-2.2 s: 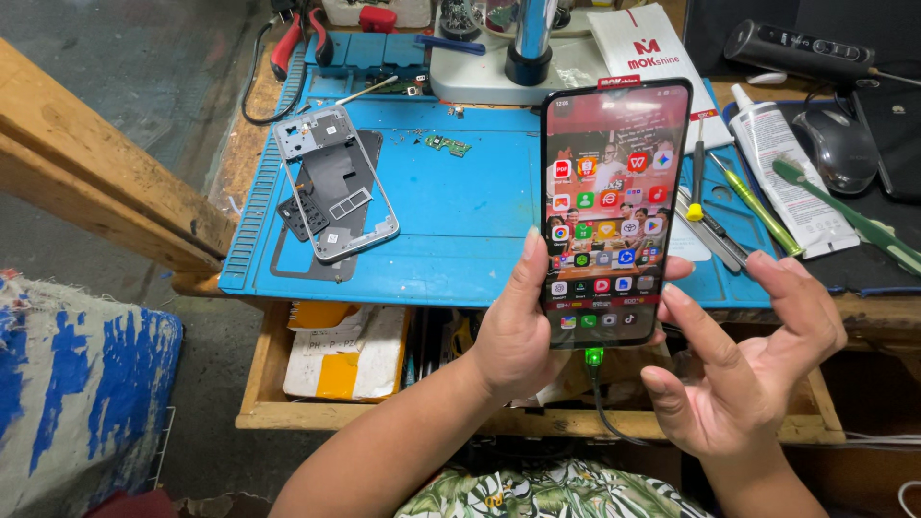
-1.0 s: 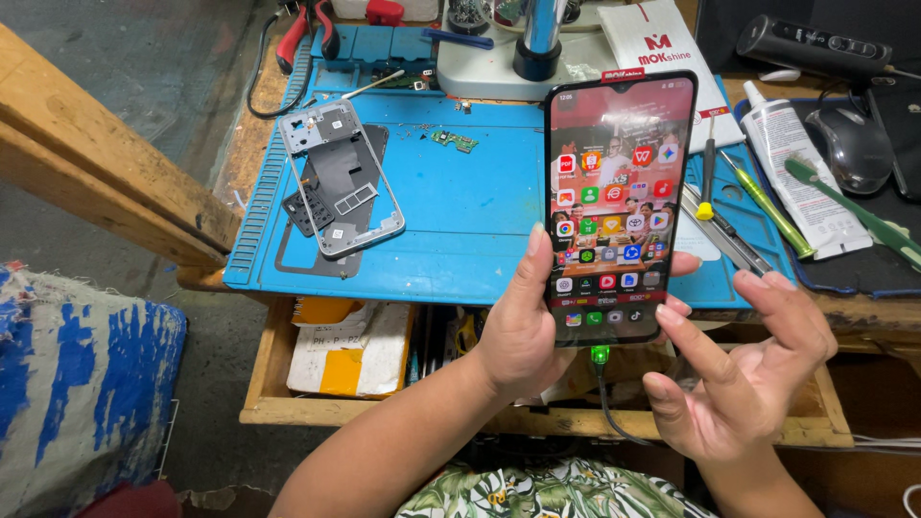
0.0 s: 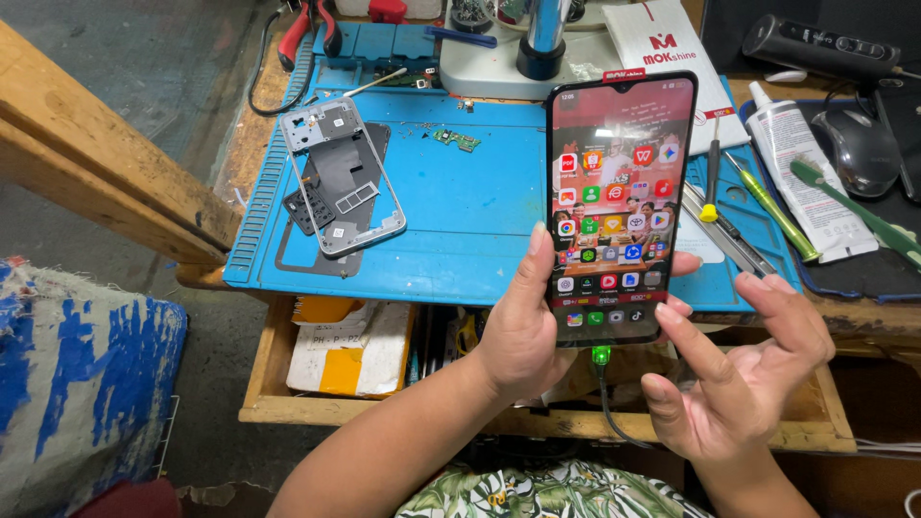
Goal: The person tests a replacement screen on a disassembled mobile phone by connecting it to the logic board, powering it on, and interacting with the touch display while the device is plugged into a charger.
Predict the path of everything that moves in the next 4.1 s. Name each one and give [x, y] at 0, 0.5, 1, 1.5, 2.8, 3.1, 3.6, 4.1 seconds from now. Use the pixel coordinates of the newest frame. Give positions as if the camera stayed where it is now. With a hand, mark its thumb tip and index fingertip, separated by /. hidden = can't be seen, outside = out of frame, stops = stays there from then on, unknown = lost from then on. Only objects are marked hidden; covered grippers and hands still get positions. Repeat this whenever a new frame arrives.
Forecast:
smartphone with lit screen: [616, 211] [614, 212] [612, 208] [612, 208] [613, 208] [564, 192] [541, 198] [531, 202]
charging cable with green-lit plug: [602, 374] [602, 374] [602, 374] [602, 374] [602, 374] [602, 374] [608, 329] [615, 335]
left hand: [531, 219]/[650, 223] [531, 223]/[650, 221] [529, 219]/[647, 241] [528, 219]/[647, 224] [527, 221]/[647, 225] [493, 223]/[623, 210] [475, 240]/[597, 195] [469, 249]/[583, 192]
right hand: [644, 374]/[668, 313] [638, 380]/[665, 307] [588, 393]/[598, 308] [622, 396]/[631, 329] [641, 378]/[658, 324] [635, 352]/[650, 342] [594, 333]/[606, 318] [594, 332]/[609, 305]

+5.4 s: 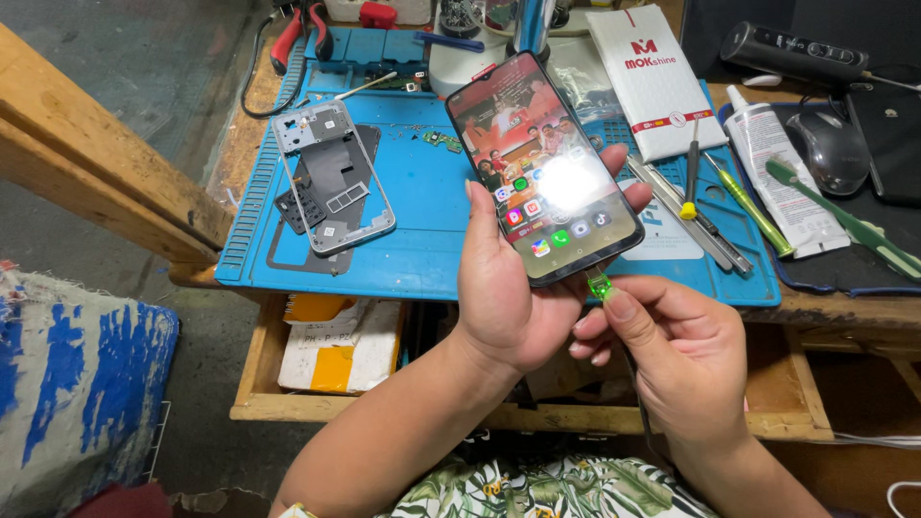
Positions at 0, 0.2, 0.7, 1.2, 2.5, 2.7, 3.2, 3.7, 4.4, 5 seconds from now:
smartphone with lit screen: [543, 171] [542, 173] [524, 154] [534, 167] [584, 224] stops
charging cable with green-lit plug: [602, 289] [600, 290] [600, 297] [601, 309] [588, 377] stops
left hand: [465, 177]/[578, 135] [464, 179]/[577, 137] [447, 199]/[581, 163] [460, 210]/[611, 206] [505, 237]/[625, 243] stops
right hand: [623, 302]/[601, 292] [621, 302]/[598, 290] [622, 305]/[598, 308] [621, 316]/[598, 322] [679, 344]/[649, 339] [680, 349]/[649, 344] [680, 347]/[650, 347] [675, 345]/[645, 344] [671, 345]/[643, 343] [666, 346]/[643, 331]

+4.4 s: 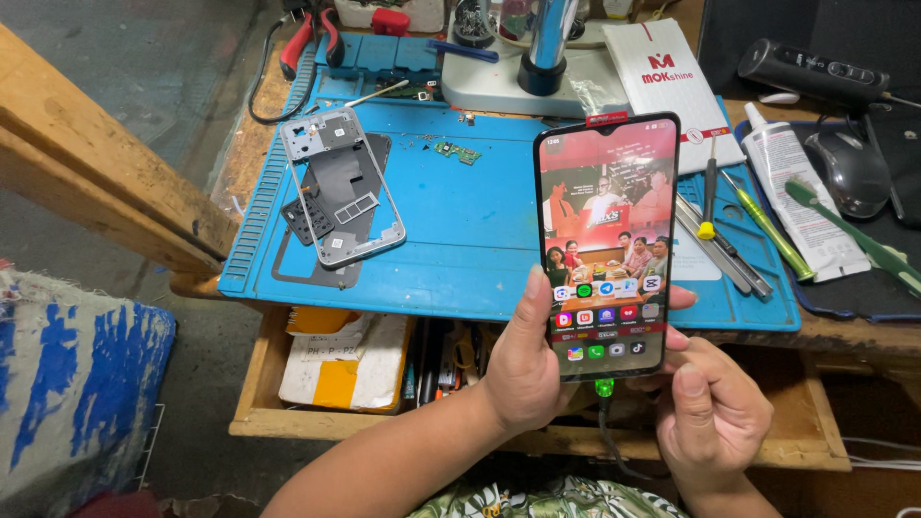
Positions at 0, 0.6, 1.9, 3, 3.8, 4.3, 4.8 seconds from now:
smartphone with lit screen: [606, 249] [606, 250] [575, 231] [565, 225] [547, 212] stops
charging cable with green-lit plug: [604, 403] [604, 403] [596, 374] [596, 374] hidden hidden hidden
left hand: [524, 264]/[651, 273] [525, 265]/[651, 270] [502, 249]/[627, 250] [490, 243]/[621, 244] [474, 243]/[598, 225] [474, 241]/[591, 211] [474, 244]/[592, 216]
right hand: [693, 374]/[662, 370] [686, 375]/[662, 356] [619, 362]/[583, 375] [617, 358]/[574, 372] [596, 406]/[575, 386] [617, 409]/[599, 376] [858, 430]/[856, 382]

